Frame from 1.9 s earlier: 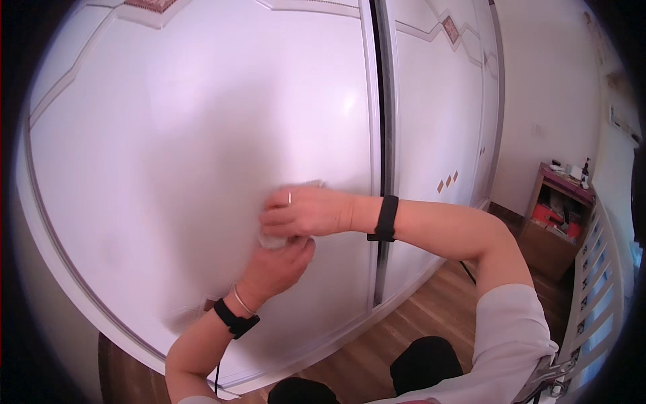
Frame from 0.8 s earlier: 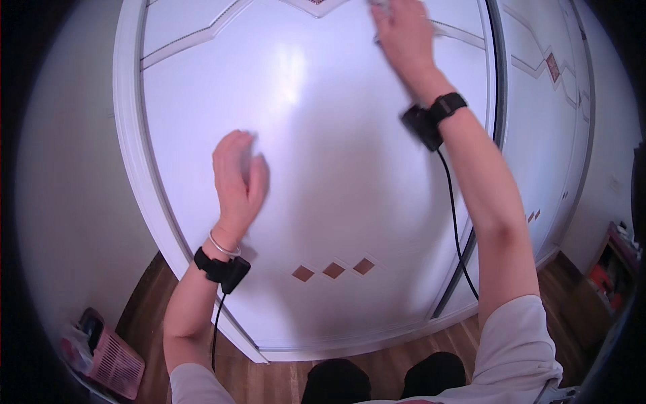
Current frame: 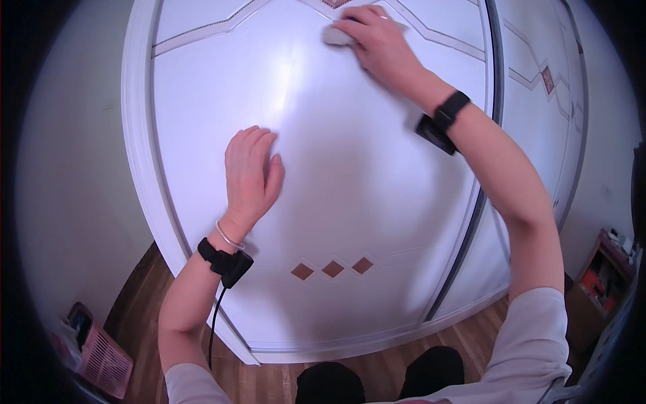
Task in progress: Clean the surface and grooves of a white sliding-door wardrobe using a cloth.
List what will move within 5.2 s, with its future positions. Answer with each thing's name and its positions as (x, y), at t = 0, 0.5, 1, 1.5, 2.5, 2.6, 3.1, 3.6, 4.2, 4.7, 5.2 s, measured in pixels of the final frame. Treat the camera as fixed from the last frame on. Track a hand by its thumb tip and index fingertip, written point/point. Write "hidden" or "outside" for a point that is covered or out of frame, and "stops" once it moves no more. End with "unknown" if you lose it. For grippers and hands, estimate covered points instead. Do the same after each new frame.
gray and blue cloth: (348, 33) (313, 16) (393, 20) (361, 38) (392, 21) (384, 8) (347, 12) outside outside outside outside
right hand: (355, 39)/(342, 29) (326, 19)/(312, 12) (400, 27)/(392, 13) (374, 44)/(358, 30) (399, 27)/(389, 11) (395, 17)/(385, 2) (359, 22)/(344, 6) outside outside (448, 6)/outside outside

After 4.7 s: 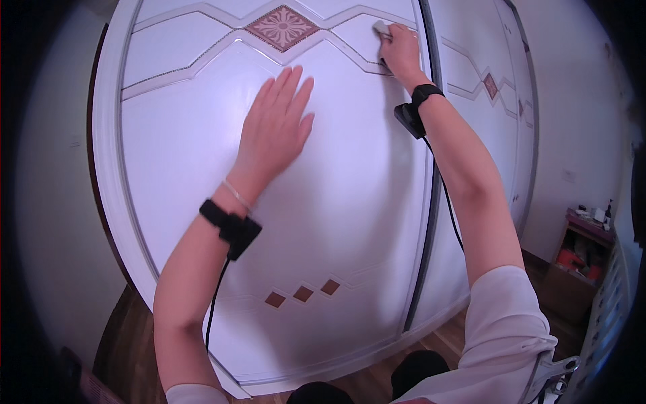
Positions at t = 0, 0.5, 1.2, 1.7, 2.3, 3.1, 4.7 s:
gray and blue cloth: (384, 31) (349, 31) (367, 36) (343, 16) (318, 31) (339, 17) (293, 37)
left hand: (304, 114)/(309, 81) (314, 91)/(308, 59) unknown
right hand: (382, 38)/(378, 33) (354, 37)/(347, 30) (372, 41)/(369, 35) (343, 21)/(339, 15) (325, 31)/(324, 28) (338, 16)/(338, 12) (289, 32)/(298, 19)

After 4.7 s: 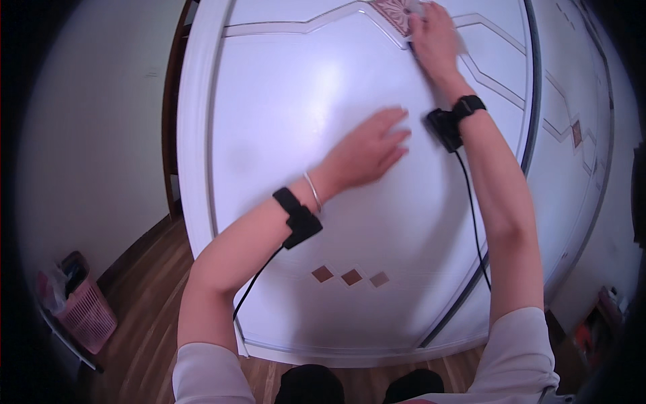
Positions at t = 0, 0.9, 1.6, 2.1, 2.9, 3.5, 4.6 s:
gray and blue cloth: (420, 20) hidden (343, 251) (369, 263) (370, 265) (344, 253) (416, 342)
left hand: (403, 151)/(409, 135) (265, 282)/(273, 271) (299, 313)/(305, 305) (300, 275)/(312, 261) (299, 277)/(303, 270) (307, 293)/(308, 290) (405, 344)/(403, 346)
right hand: (418, 14)/(428, 4) (296, 130)/(291, 116) (339, 274)/(324, 265) (361, 285)/(349, 275) (364, 278)/(353, 268) (338, 275)/(324, 269) (426, 343)/(421, 344)

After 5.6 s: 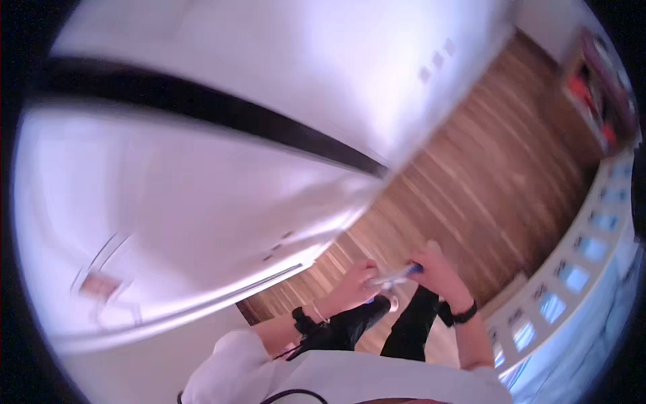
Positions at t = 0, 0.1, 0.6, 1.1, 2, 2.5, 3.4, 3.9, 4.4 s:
gray and blue cloth: (396, 276) (393, 272) (257, 311) (174, 264) (162, 167) (166, 166) (138, 195) (136, 194) (132, 197)
left hand: (381, 287)/(380, 277) (369, 286)/(364, 276) (223, 324)/(212, 300) (169, 253)/(165, 259) (155, 111)/(152, 121) (159, 102)/(150, 114) (126, 138)/(117, 147) (123, 136)/(112, 148) (118, 142)/(109, 153)
right hand: (409, 279)/(411, 266) (403, 274)/(412, 261) (241, 287)/(246, 260) (141, 263)/(139, 238) (50, 110)/(58, 85) (73, 100)/(79, 85) (75, 106)/(76, 91) (78, 103)/(82, 90) (80, 102)/(83, 89)

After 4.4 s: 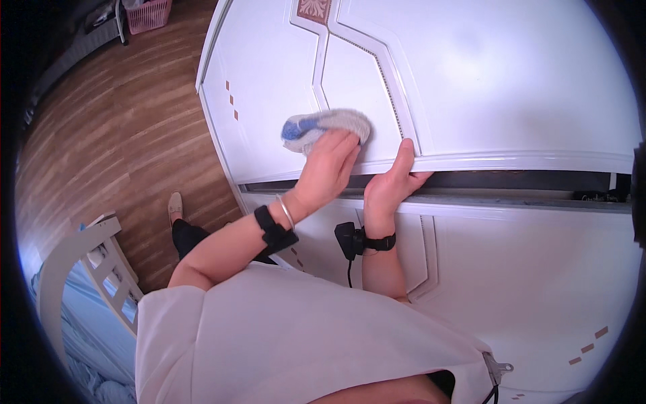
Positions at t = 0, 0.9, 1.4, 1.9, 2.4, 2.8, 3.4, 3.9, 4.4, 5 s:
gray and blue cloth: (327, 128) (327, 124) (328, 122) (324, 128) (332, 115) (350, 105) (315, 94) (324, 84) (312, 69) (309, 75)
left hand: (357, 150)/(360, 138) (356, 145)/(360, 131) (358, 142)/(362, 128) (356, 154)/(358, 144) (363, 134)/(364, 124) (375, 132)/(374, 117) (355, 127)/(348, 109) (363, 130)/(362, 104) (352, 89)/(348, 73) (349, 96)/(343, 77)

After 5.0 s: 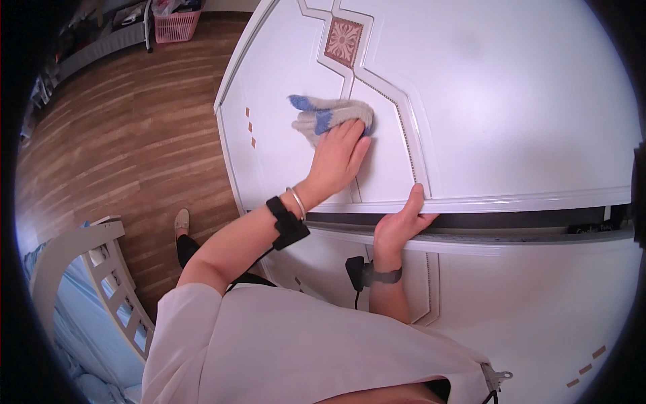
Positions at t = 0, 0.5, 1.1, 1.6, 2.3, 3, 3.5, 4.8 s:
gray and blue cloth: (333, 116) (334, 109) (338, 105) (331, 95) (350, 90) (334, 80) (347, 90) (341, 106)
left hand: (368, 139)/(364, 121) (367, 123)/(363, 105) (369, 118)/(361, 98) (361, 101)/(355, 84) (375, 122)/(380, 109) (354, 101)/(358, 89) (362, 118)/(368, 105) (353, 87)/(351, 87)

